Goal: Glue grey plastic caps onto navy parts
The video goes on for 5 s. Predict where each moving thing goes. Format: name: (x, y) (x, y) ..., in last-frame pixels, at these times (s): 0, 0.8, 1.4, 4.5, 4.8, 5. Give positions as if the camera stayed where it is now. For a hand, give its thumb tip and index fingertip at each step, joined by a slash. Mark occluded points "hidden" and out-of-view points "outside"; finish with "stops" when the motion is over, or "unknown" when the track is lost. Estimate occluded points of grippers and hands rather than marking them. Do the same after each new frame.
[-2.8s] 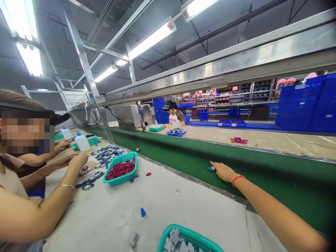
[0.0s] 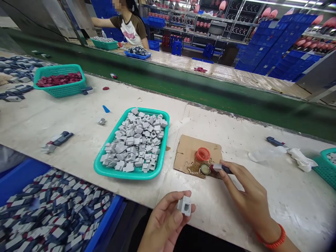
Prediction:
navy part with grey sleeve and maroon tip: (220, 168) (204, 200) (200, 200) hidden hidden hidden
navy part with grey sleeve and maroon tip: (113, 76) (113, 76) (113, 76) (113, 76) (113, 76) (175, 86)
right hand: (225, 174)/(222, 165) (208, 207)/(209, 195) (202, 205)/(202, 196) unknown

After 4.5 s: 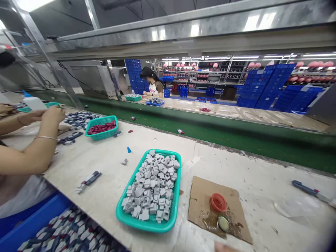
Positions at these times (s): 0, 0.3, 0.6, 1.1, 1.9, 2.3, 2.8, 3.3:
navy part with grey sleeve and maroon tip: (181, 132) (181, 132) (187, 133) (201, 124) (234, 228) (239, 230) outside outside

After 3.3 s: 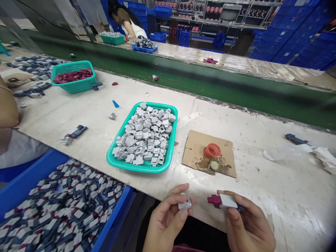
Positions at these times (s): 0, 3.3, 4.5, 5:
navy part with grey sleeve and maroon tip: (155, 78) (226, 54) (233, 167) (235, 169)
left hand: (190, 211)/(186, 200) (127, 158)/(153, 164) (179, 213)/(178, 196) unknown
right hand: (226, 206)/(231, 200) (222, 55)/(219, 61) (237, 173)/(234, 164) (240, 174)/(239, 165)

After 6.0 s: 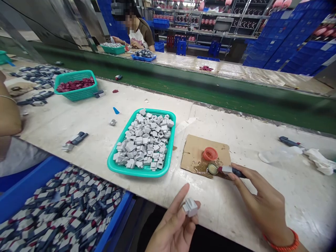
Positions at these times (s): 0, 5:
navy part with grey sleeve and maroon tip: (119, 77) (258, 176)
right hand: (234, 176)/(233, 166) (250, 170)/(245, 153)

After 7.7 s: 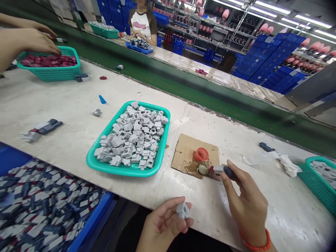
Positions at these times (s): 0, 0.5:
navy part with grey sleeve and maroon tip: (221, 172) (200, 203)
right hand: (224, 178)/(227, 166) (205, 205)/(204, 194)

